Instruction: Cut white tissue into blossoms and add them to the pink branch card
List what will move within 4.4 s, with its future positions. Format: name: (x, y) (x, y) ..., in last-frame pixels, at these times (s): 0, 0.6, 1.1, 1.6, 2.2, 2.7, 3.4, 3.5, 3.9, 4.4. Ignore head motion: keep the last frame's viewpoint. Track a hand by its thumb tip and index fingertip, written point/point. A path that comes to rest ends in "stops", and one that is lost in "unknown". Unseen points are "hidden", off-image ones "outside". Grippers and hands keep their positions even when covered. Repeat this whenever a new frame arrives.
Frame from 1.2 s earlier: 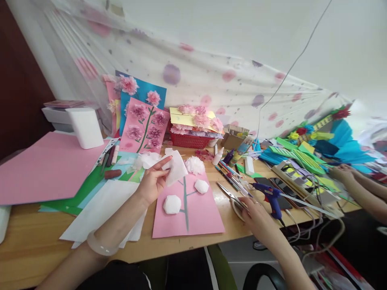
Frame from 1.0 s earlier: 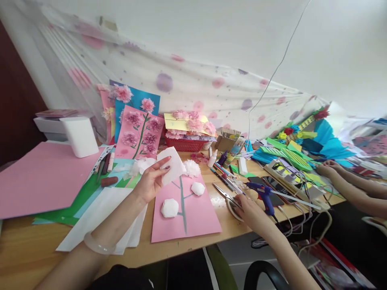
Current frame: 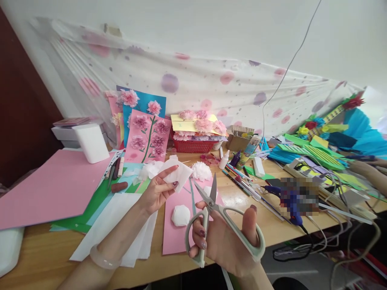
folded white tissue: (178, 173) (185, 182) (189, 182) (188, 181) (190, 182) (191, 185) (194, 193) (196, 194) stops
scissors with pale green handles: (218, 216) (219, 215) (223, 213) (221, 217) (222, 220) (224, 222) stops
left hand: (178, 183)/(177, 167) (185, 195)/(186, 179) (191, 196)/(187, 165) (189, 196)/(182, 163) (189, 192)/(181, 162) (187, 191)/(186, 187) (192, 200)/(189, 197) (193, 202)/(192, 196) (194, 203)/(193, 195) (194, 202)/(193, 192)
right hand: (251, 204)/(203, 207) (241, 202)/(205, 213) (234, 203)/(210, 217) (224, 205)/(212, 220) (225, 210)/(214, 225) (232, 213)/(216, 230) (239, 214)/(216, 254) (239, 213)/(215, 253) (237, 210)/(214, 247) (232, 210)/(217, 252)

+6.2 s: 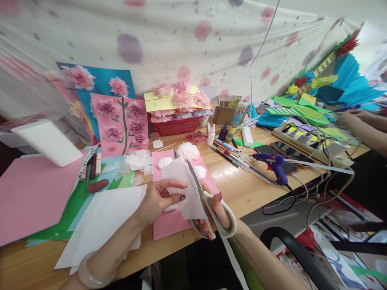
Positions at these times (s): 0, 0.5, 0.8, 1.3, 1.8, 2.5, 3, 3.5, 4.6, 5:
folded white tissue: (184, 187) (184, 191) (185, 191) (182, 185) (182, 189) (184, 194) (189, 191) (189, 191) (190, 176) (187, 177)
scissors with pale green handles: (205, 200) (206, 197) (205, 198) (231, 174) (233, 177) stops
left hand: (184, 197)/(183, 189) (188, 200)/(189, 194) (189, 201)/(191, 193) (180, 193)/(180, 173) (181, 197)/(183, 171) (176, 191)/(184, 189) (177, 199)/(186, 201) (184, 201)/(187, 201) (173, 181)/(174, 182) (177, 183)/(178, 179)
right hand: (215, 189)/(188, 188) (219, 189)/(188, 190) (216, 191)/(188, 189) (233, 180)/(236, 168) (213, 178)/(208, 173) (188, 187)/(183, 185) (195, 182)/(187, 178) (203, 181)/(193, 178) (186, 186)/(184, 169) (180, 188)/(178, 177)

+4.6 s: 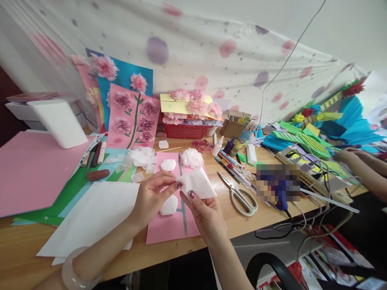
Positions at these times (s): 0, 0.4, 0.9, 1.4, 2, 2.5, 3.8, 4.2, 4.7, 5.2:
folded white tissue: (197, 184) (194, 183) (181, 177) (174, 170) (173, 166) (182, 173) (185, 177) (190, 184) (190, 183) (192, 189)
scissors with pale green handles: (237, 193) (237, 193) (235, 192) (234, 203) (210, 211) (208, 212) (207, 213) (207, 210) stops
left hand: (179, 185)/(180, 186) (183, 188)/(184, 184) (174, 175)/(173, 171) (170, 177)/(170, 170) (170, 176)/(170, 168) (178, 183)/(175, 177) (181, 187)/(181, 174) (186, 195)/(186, 188) (185, 194)/(186, 185) (187, 199)/(188, 187)
right hand: (191, 193)/(191, 175) (185, 193)/(183, 182) (242, 200)/(242, 196) (242, 211)/(229, 209) (251, 207)/(193, 204) (229, 203)/(191, 208) (227, 196)/(193, 206) (231, 193)/(196, 225) (224, 195)/(199, 228) (217, 195)/(197, 216)

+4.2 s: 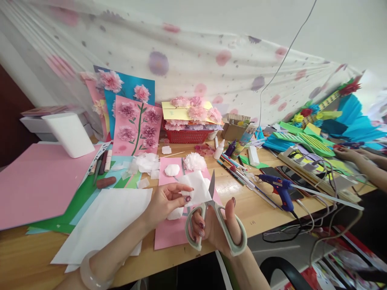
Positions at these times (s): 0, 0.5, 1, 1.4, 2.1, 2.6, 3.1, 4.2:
folded white tissue: (195, 188) (195, 186) (197, 192) (194, 197) (194, 199) (191, 201) (191, 201) (192, 192)
scissors with pale green handles: (213, 211) (213, 210) (213, 210) (229, 194) (238, 200) stops
left hand: (192, 199)/(192, 192) (191, 197)/(191, 188) (193, 202)/(193, 190) (191, 198)/(189, 191) (196, 198)/(187, 180) (188, 195)/(185, 193) (185, 189)/(183, 186) (183, 186)/(177, 182)
right hand: (235, 194)/(204, 227) (229, 197)/(206, 230) (222, 197)/(203, 219) (233, 201)/(229, 192) (199, 204)/(190, 198) (201, 200)/(197, 198) (203, 207)/(201, 209) (196, 202)/(200, 189)

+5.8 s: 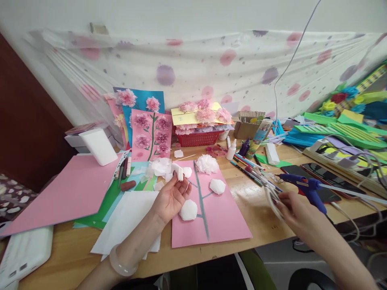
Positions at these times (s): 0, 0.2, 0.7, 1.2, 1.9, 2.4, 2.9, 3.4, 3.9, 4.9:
folded white tissue: (179, 172) (180, 171) (182, 175) (186, 177) (194, 186) (193, 185) (194, 188) (200, 193) (194, 186) (205, 197)
scissors with pale green handles: (270, 190) (273, 198) (215, 209) (212, 208) (216, 217) (214, 217) (213, 217) (212, 214) (227, 199) (257, 200)
left hand: (177, 176)/(177, 175) (177, 175)/(176, 173) (177, 177)/(177, 175) (182, 176)/(182, 177) (192, 187)/(190, 191) (191, 185)/(188, 190) (193, 188)/(193, 191) (198, 193)/(197, 196) (194, 188)/(194, 188) (203, 200)/(205, 200)
right hand: (274, 201)/(276, 202) (272, 201)/(265, 203) (238, 198)/(198, 210) (231, 203)/(197, 211) (221, 207)/(206, 222) (218, 207)/(206, 224) (228, 202)/(196, 218) (226, 202)/(206, 238) (226, 195)/(222, 205) (214, 203)/(210, 204)

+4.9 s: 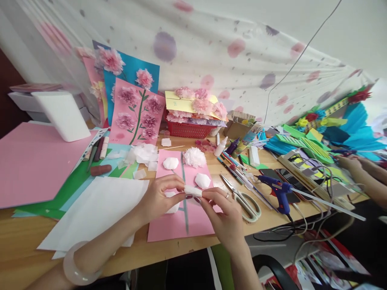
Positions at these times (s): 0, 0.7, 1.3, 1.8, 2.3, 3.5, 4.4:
folded white tissue: (193, 191) (187, 192) (192, 196) (183, 195) (178, 198) (175, 195) (183, 195)
left hand: (190, 194)/(192, 194) (189, 185)/(185, 190) (190, 190)/(194, 184) (183, 186)/(193, 175) (185, 178)/(188, 170) (184, 176)/(188, 180) (189, 183)/(184, 174)
right hand: (201, 198)/(197, 199) (189, 200)/(190, 213) (192, 199)/(186, 205) (184, 199)/(178, 209) (177, 202)/(166, 213) (171, 200)/(160, 211) (184, 192)/(171, 199)

